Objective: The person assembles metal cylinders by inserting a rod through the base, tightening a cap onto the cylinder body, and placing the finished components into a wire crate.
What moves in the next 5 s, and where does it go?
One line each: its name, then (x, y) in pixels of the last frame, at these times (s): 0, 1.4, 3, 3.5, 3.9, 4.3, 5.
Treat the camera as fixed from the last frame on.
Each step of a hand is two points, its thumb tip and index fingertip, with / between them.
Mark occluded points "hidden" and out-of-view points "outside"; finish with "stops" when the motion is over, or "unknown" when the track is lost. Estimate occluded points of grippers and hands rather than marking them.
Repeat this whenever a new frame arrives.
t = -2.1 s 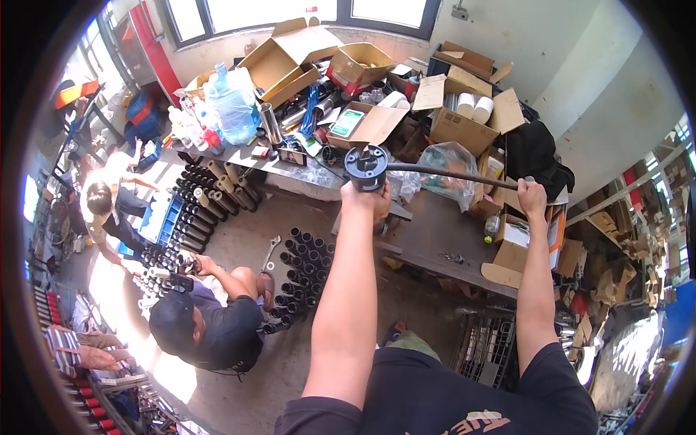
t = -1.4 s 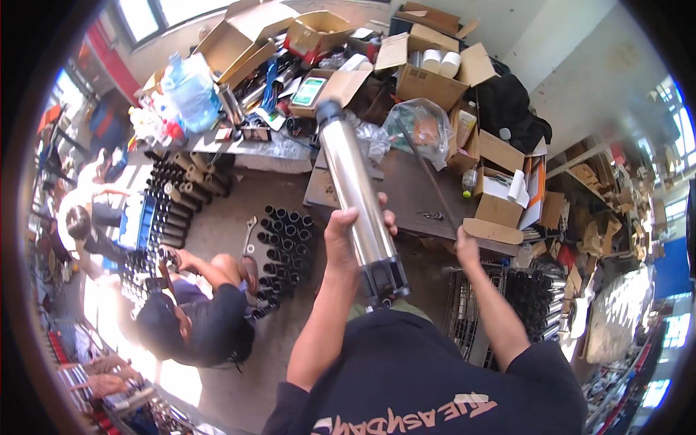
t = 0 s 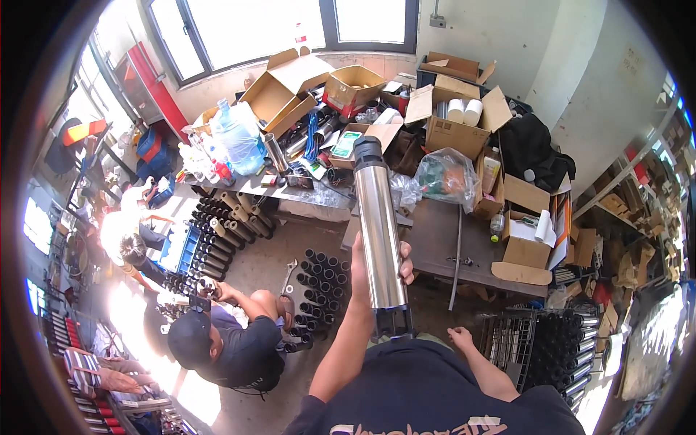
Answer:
steel cylinder with black end caps: (381, 237) (365, 250) (390, 239) (483, 287) (521, 284) (548, 280) (567, 364)
long dark metal rod: (458, 257) (458, 257) (461, 243) (462, 249) stops
left hand: (358, 232)/(399, 232) (341, 240)/(382, 237) (396, 266)/(401, 241) (462, 283)/(478, 308) (509, 268)/(532, 296) (547, 280)/(540, 293) (547, 361)/(559, 348)
right hand: (449, 329)/(453, 332) (448, 321)/(449, 324) (451, 281)/(458, 277) (548, 224)/(514, 218) (520, 336)/(507, 337) (532, 350)/(524, 354) (580, 369)/(575, 364)

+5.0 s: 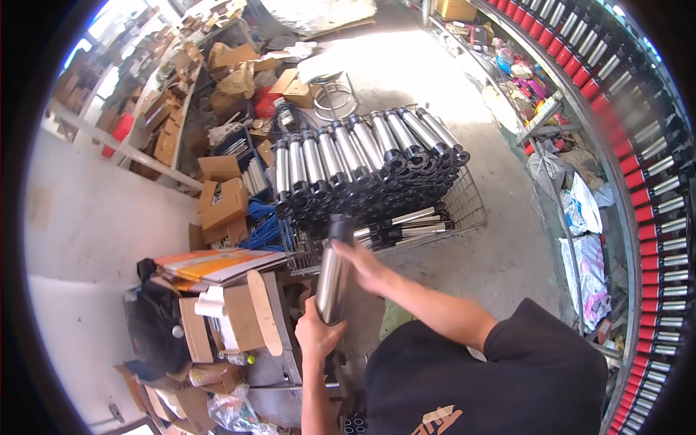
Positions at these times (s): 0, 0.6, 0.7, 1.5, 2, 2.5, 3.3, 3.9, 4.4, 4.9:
steel cylinder with black end caps: (334, 274) (417, 224) (413, 220) hidden hidden hidden hidden hidden hidden hidden
steel cylinder with black end caps: hidden hidden hidden hidden (421, 412) outside outside outside outside outside
long dark metal rod: (280, 387) (280, 387) (280, 387) hidden hidden (293, 393) outside outside outside outside
left hand: (340, 320)/(319, 302) (328, 374)/(323, 368) (337, 407)/(336, 405) (416, 406)/(422, 409) (422, 414)/(433, 408) outside outside outside outside outside
right hand: (334, 248)/(331, 241) (408, 217)/(415, 224) (391, 220)/(399, 219) (318, 352)/(320, 342) (313, 351)/(316, 346) (336, 355)/(348, 345) (350, 403)/(354, 396) outside outside outside

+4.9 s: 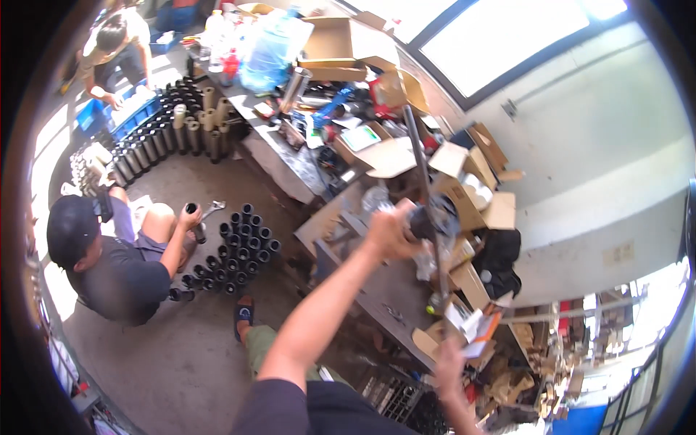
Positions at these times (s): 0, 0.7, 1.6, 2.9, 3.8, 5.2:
steel cylinder with black end caps: (391, 233) (402, 241) hidden (383, 212) (393, 219) (385, 221)
long dark metal rod: (427, 207) (431, 170) (460, 176) (413, 206) (429, 236) (406, 194)
left hand: (422, 241)/(418, 211) (433, 244)/(427, 219) (431, 224)/(429, 207) (408, 215)/(402, 192) (420, 220)/(409, 197) (374, 194)/(364, 179)
right hand: (443, 344)/(442, 337) (345, 101)/(343, 94) (456, 101)/(450, 104) (489, 301)/(475, 318) (473, 347)/(463, 349) (453, 167)/(455, 163)

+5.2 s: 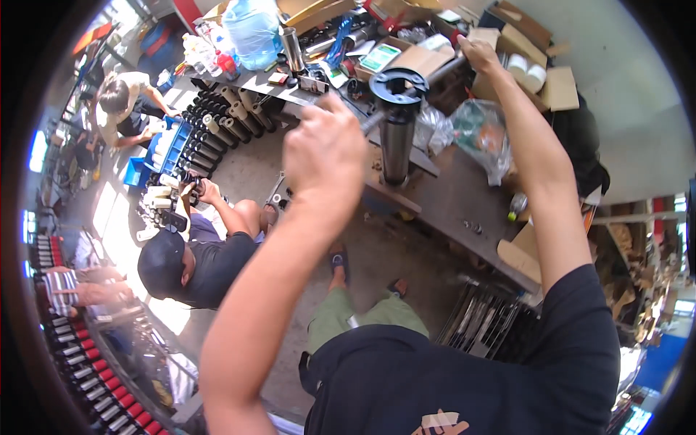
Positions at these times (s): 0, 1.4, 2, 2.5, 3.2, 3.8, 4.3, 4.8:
steel cylinder with black end caps: (397, 133) (399, 137) (375, 127) (342, 214) (401, 192) (374, 172) (411, 136) (388, 136)
long dark metal rod: (405, 96) (452, 147) (504, 225) (459, 254) (457, 245) (449, 238) (468, 177) (432, 166)
left hand: (332, 120)/(318, 111) (389, 174)/(408, 162) (356, 156)/(356, 134) (340, 202)/(343, 225) (360, 174)/(417, 203) (356, 156)/(380, 169) (440, 143)/(412, 112) (420, 140)/(402, 112)
right hand: (458, 45)/(461, 41) (502, 186)/(493, 207) (502, 290)/(494, 303) (447, 308)/(443, 322) (445, 292)/(440, 308) (447, 320)/(448, 334) (526, 264)/(533, 270) (483, 290)/(501, 309)

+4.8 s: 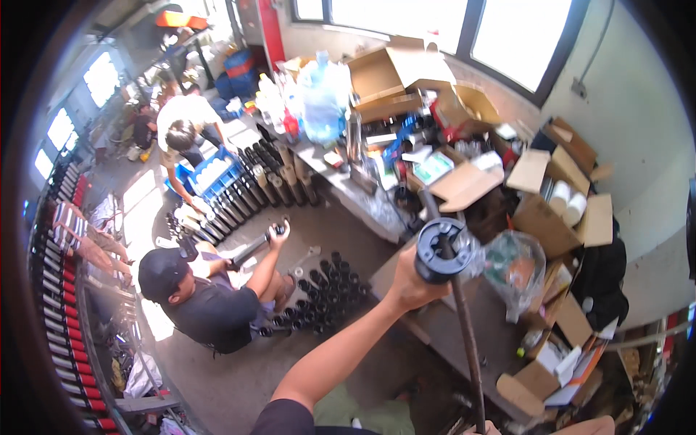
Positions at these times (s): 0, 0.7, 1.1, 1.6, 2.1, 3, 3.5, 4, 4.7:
steel cylinder with black end caps: (426, 272) (437, 262) (433, 272) (430, 268) (431, 276) (438, 272) (415, 252) (414, 257) (339, 295)
long dark metal rod: (460, 304) (415, 309) (390, 287) (462, 221) (484, 259) (487, 268) (514, 337) (463, 375) (464, 344)
left hand: (456, 281)/(448, 247) (439, 302)/(474, 258) (253, 328)/(270, 340) (370, 276)/(351, 269) (399, 180)/(379, 170) (438, 167)/(428, 157) (405, 272)/(429, 253) (397, 282)/(418, 257) (332, 312)/(328, 285)
right hand: (464, 431)/outside (273, 331)/(263, 347) (444, 296)/(466, 287) (523, 197)/(526, 185) (562, 328)/(575, 322) (514, 397)/(527, 396) (559, 388)/(560, 388) (443, 429)/outside (427, 389)/(424, 389)

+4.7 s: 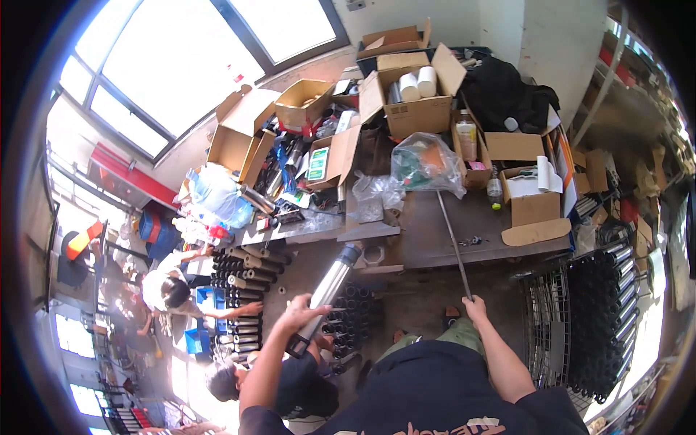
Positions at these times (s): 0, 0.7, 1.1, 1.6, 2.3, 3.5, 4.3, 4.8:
steel cylinder with black end caps: (324, 298) (363, 284) (369, 280) (370, 275) (377, 279) (349, 274) (356, 272) (357, 270)
long dark metal rod: (455, 245) (425, 272) (442, 275) (439, 273) (454, 273) (456, 280) (452, 284) (432, 271)
left hand: (328, 311)/(317, 299) (336, 276)/(372, 276) (343, 271)/(379, 268) (343, 268)/(379, 267) (356, 272)/(387, 273) (328, 273)/(361, 268) (332, 267)/(365, 264) (331, 266)/(368, 261)
right hand: (464, 297)/(464, 300) (476, 290)/(476, 299) (486, 304)/(487, 314) (483, 298)/(485, 307) (488, 304)/(492, 313) (489, 311)/(492, 318) (489, 309)/(492, 315) (466, 275)/(467, 278)

